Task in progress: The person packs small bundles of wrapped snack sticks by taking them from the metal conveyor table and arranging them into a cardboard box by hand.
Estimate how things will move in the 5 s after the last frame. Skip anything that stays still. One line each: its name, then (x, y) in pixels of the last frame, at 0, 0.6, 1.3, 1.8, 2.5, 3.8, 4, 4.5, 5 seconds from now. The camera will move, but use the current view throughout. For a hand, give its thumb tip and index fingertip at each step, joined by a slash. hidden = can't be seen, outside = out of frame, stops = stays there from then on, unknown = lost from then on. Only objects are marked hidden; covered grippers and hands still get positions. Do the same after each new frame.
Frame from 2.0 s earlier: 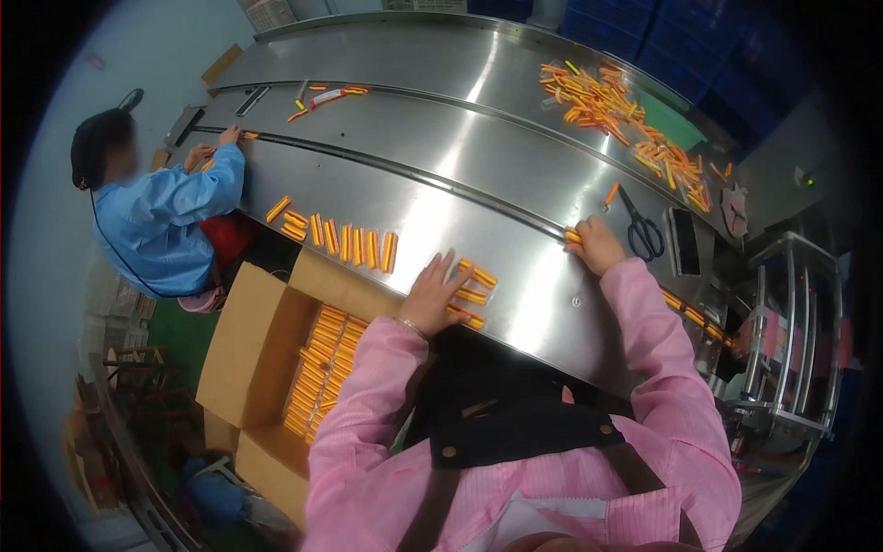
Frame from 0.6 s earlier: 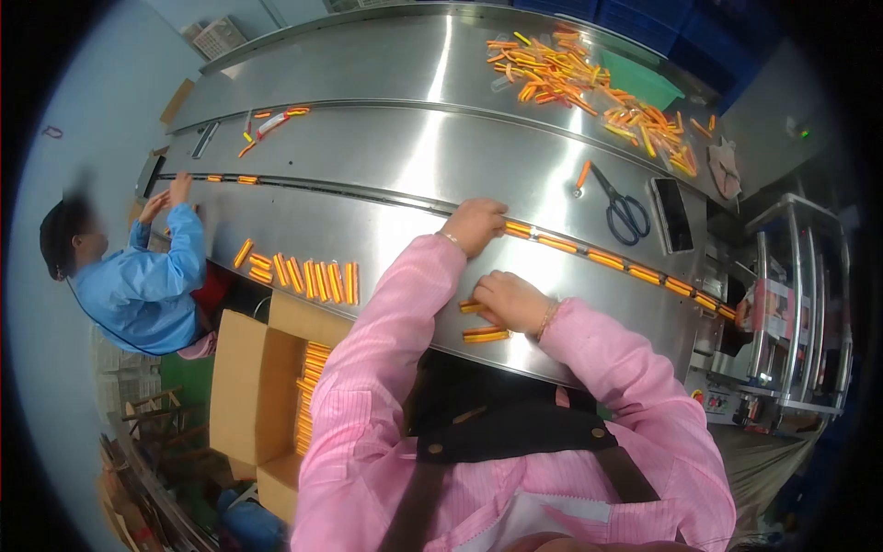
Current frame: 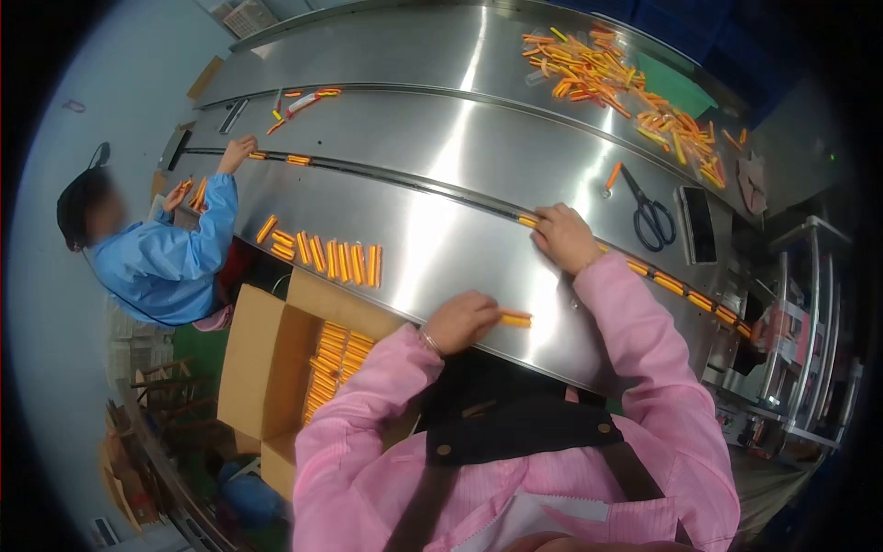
bunch of orange stick packets: (346, 261) (346, 261) (455, 247) (528, 269) (511, 288) (509, 281) (516, 287) (563, 244) (603, 229)
left hand: (491, 324)/(497, 315) (392, 234)/(391, 223) (460, 260)/(450, 227) (533, 282)/(531, 244) (280, 371)/(279, 368) (318, 311)/(318, 308) (313, 306)/(314, 303) (315, 318)/(316, 311) (314, 319)/(301, 312)
right hand: (539, 235)/(541, 225) (456, 278)/(444, 271) (522, 257)/(515, 241) (584, 261)/(575, 248) (530, 253)/(523, 242) (515, 295)/(505, 268) (513, 296)/(515, 283) (557, 259)/(565, 248) (598, 234)/(615, 231)

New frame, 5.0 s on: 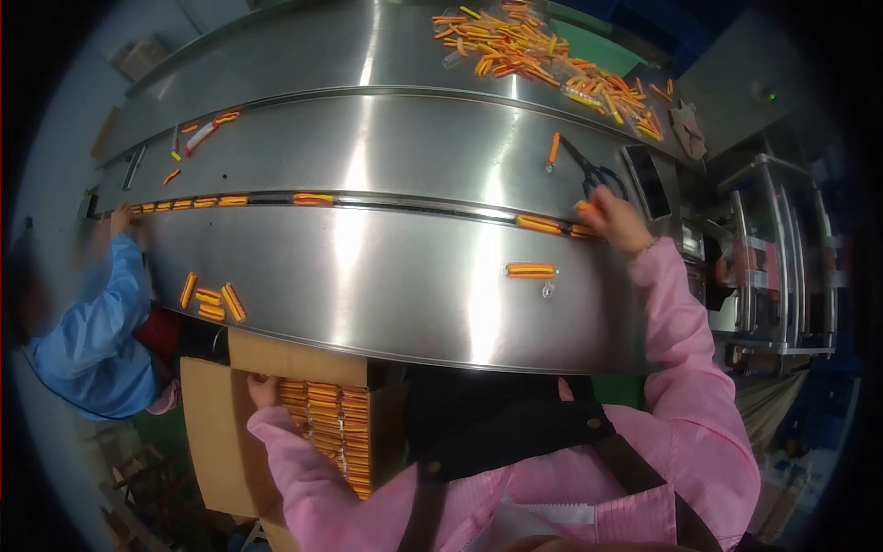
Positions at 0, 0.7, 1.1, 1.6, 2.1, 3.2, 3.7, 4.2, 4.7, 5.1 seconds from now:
orange and yellow stick packet: (531, 270) (530, 275) (556, 235) hidden hidden hidden hidden hidden hidden hidden
bunch of orange stick packets: hidden (272, 432) (335, 435) (509, 382) (597, 243) (487, 321) (477, 326) (481, 330) (478, 318) (505, 324)
left hand: (276, 370)/(260, 364) (265, 441)/(251, 435) (325, 449)/(306, 435) (509, 390)/(488, 364) (362, 441)/(353, 430) (277, 391)/(261, 389) (291, 389)/(285, 378) (286, 375)/(281, 361) (275, 385)/(263, 362) (253, 441)/(239, 430)
right hand: (580, 216)/(596, 209) (543, 295)/(546, 280) (568, 251)/(563, 241) (524, 392)/(514, 377) (601, 256)/(605, 240) (474, 338)/(477, 318) (466, 342)/(468, 319) (469, 348)/(471, 326) (466, 334)/(467, 314) (488, 340)/(491, 320)

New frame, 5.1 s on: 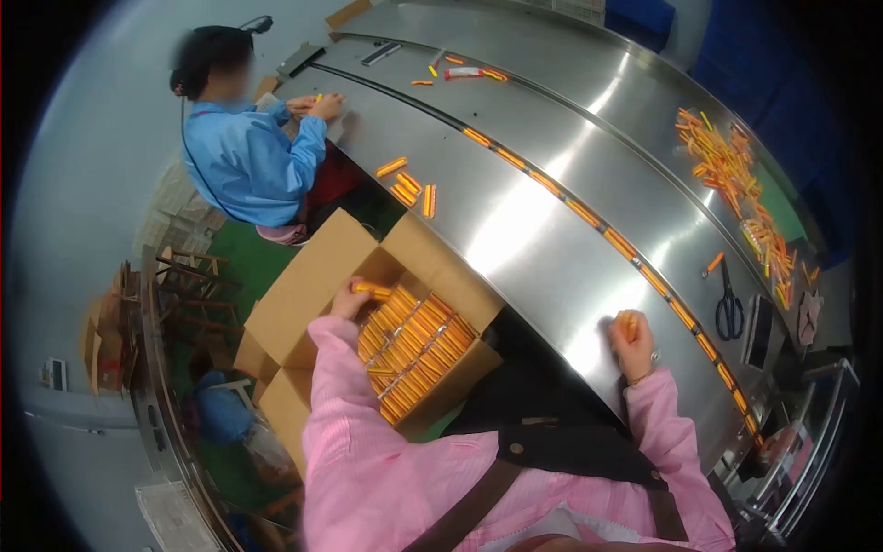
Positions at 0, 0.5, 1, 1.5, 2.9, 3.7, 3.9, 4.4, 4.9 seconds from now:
bunch of orange stick packets: (628, 324) outside outside outside (619, 232) (591, 225) hidden hidden hidden
bunch of orange stick packets: (370, 290) (437, 373) (431, 372) (425, 370) (424, 352) (446, 340) (484, 321) (624, 267) (641, 248)
left hand: (374, 292)/(366, 279) (416, 384)/(429, 371) (415, 397)/(427, 384) (409, 379)/(417, 367) (403, 362)/(416, 342) (431, 343)/(437, 328) (479, 324)/(473, 309) (404, 289)/(392, 281) (414, 290)/(411, 282)
right hand: (612, 328)/(620, 317) outside/(729, 550) outside/(702, 547) (627, 547)/(650, 533) (615, 241)/(627, 230) (584, 236)/(593, 212) (501, 332)/(488, 275) (615, 276)/(618, 264) (641, 259)/(647, 251)

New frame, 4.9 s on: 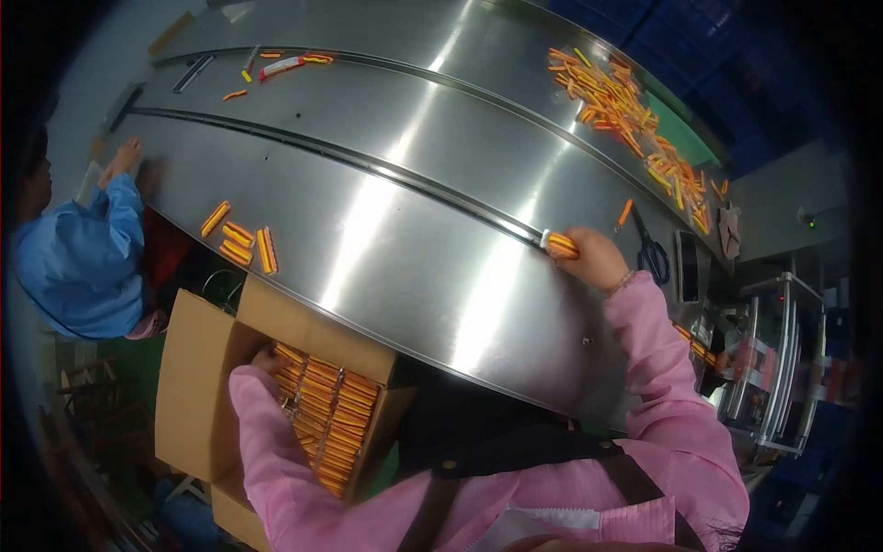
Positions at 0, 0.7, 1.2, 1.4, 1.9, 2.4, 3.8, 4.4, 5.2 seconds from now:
bunch of orange stick packets: (560, 244) (568, 241) (551, 231) (539, 232) (526, 234) hidden hidden hidden hidden
bunch of orange stick packets: hidden hidden hidden hidden (261, 402) (413, 442) (594, 252) (579, 237) hidden
left hand: (291, 359)/(285, 345) (291, 355)/(278, 333) (294, 355)/(291, 342) (297, 352)/(294, 336) (266, 406)/(252, 392) (405, 456)/(395, 428) (293, 355)/(296, 340) (290, 355)/(297, 338) (316, 412)/(292, 391)
right hand: (563, 259)/(568, 246) (565, 258)/(571, 236) (547, 250)/(558, 227) (535, 248)/(547, 229) (525, 271)/(540, 233) (435, 443)/(411, 425) (595, 267)/(600, 247) (576, 255)/(584, 233) (491, 398)/(485, 332)

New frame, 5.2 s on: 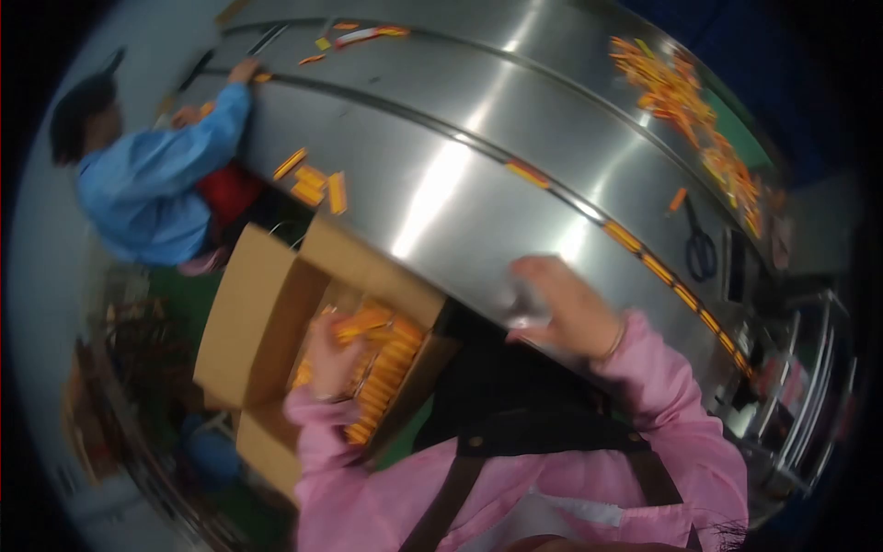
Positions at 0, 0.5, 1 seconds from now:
bunch of orange stick packets: (359, 326) (595, 287) (661, 257)
left hand: (360, 338)/(342, 317) (359, 316)/(346, 307) (348, 322)/(340, 310)
right hand: (518, 334)/(519, 268) (588, 301)/(593, 278) (663, 268)/(666, 256)

